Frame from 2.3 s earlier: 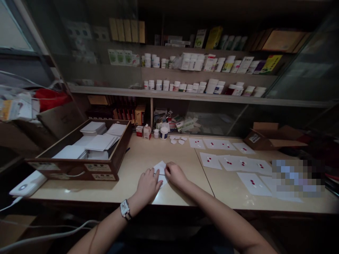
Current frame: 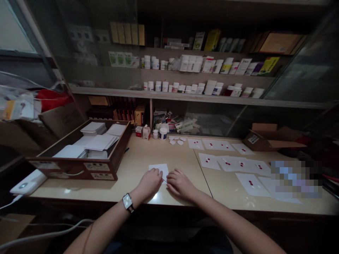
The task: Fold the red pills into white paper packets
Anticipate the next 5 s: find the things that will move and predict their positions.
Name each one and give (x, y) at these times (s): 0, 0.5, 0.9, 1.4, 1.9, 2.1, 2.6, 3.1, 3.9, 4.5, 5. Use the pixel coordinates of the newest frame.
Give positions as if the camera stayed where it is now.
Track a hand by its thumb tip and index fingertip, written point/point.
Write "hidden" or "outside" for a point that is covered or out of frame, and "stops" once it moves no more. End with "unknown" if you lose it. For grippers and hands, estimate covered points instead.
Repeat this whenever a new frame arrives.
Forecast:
left hand: (161, 179)/(161, 177) (162, 181)/(164, 180) (160, 183)/(162, 184) (160, 178)/(160, 181) (159, 174)/(160, 170) (158, 174)/(159, 165) (158, 173)/(161, 172) (157, 179)/(162, 176) (158, 183)/(163, 175) (161, 183)/(164, 174) (160, 180)/(162, 179)
right hand: (168, 185)/(166, 184) (170, 183)/(166, 183) (170, 184)/(165, 183) (165, 177)/(163, 178) (163, 173)/(164, 175) (163, 172)/(164, 174) (163, 171)/(164, 173) (163, 171)/(163, 171) (165, 186)/(163, 179) (167, 180)/(166, 181) (164, 179)/(165, 178)

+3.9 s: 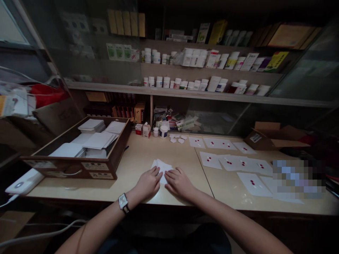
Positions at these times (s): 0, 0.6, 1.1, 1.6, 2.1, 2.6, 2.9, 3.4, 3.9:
white paper pill packet: (163, 169) (164, 169) (162, 167) (163, 168) (163, 167) (163, 166) (164, 162) (164, 159) (167, 157)
left hand: (159, 182)/(164, 174) (162, 183)/(164, 173) (160, 179)/(163, 178) (159, 162)/(159, 157) (160, 167)/(161, 159) (160, 167)/(160, 164) (161, 161)/(158, 160) (164, 162)/(161, 159) (167, 161)/(165, 160)
right hand: (166, 186)/(164, 178) (167, 179)/(167, 180) (165, 179)/(165, 177) (166, 178)/(166, 176) (167, 175)/(167, 177) (168, 176)/(166, 177) (172, 161)/(173, 153) (169, 159)/(170, 161) (166, 160)/(168, 165)

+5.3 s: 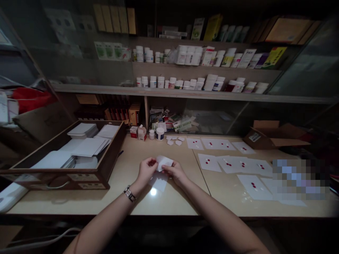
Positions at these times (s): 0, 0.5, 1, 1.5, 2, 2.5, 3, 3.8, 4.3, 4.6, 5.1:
left hand: (159, 163)/(158, 164) (160, 161)/(158, 164) (160, 162)/(160, 166) (163, 164)/(167, 160) (163, 163)/(160, 163) (162, 163)/(160, 163) (164, 164)/(160, 166) (164, 165)/(162, 167) (162, 163)/(160, 165) stops
right hand: (161, 166)/(163, 165) (161, 166)/(164, 166) (162, 165)/(163, 168) (164, 166)/(165, 165) (163, 166)/(163, 164) (164, 164)/(163, 163) (163, 164)/(165, 165) (163, 168)/(165, 167) (162, 166)/(164, 171) stops

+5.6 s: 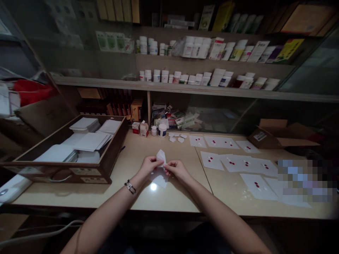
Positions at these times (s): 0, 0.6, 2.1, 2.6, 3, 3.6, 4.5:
white paper pill packet: (161, 158) (165, 163) (168, 164) (165, 165) (165, 166) (163, 165) (166, 165)
right hand: (163, 165)/(165, 171) (166, 162)/(169, 163) (167, 163)/(168, 163) (167, 165)/(163, 164) (167, 167)/(164, 165) (164, 162)/(164, 166) (166, 166)/(167, 167)

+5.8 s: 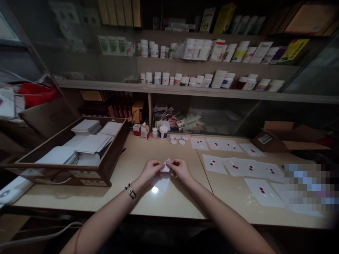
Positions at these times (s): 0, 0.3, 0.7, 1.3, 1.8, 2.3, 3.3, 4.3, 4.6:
left hand: (168, 165)/(164, 168) (168, 165)/(165, 169) (167, 165)/(164, 170) (166, 166)/(164, 169) (164, 165)/(162, 168) (164, 169)/(162, 167) (167, 168)/(162, 164) (166, 165)/(162, 159) (162, 165)/(163, 158)

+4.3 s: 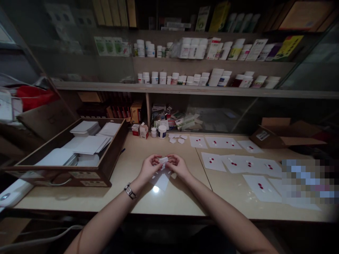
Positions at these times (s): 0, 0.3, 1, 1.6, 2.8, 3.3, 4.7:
left hand: (166, 164)/(162, 159) (162, 164)/(163, 157) (162, 166)/(164, 163) (161, 166)/(162, 168) (164, 164)/(164, 166) (164, 163)/(163, 167) (164, 166)/(166, 168)
right hand: (165, 164)/(167, 160) (168, 159)/(168, 161) (167, 160)/(168, 160) (167, 163)/(166, 161) (167, 162)/(167, 165) stops

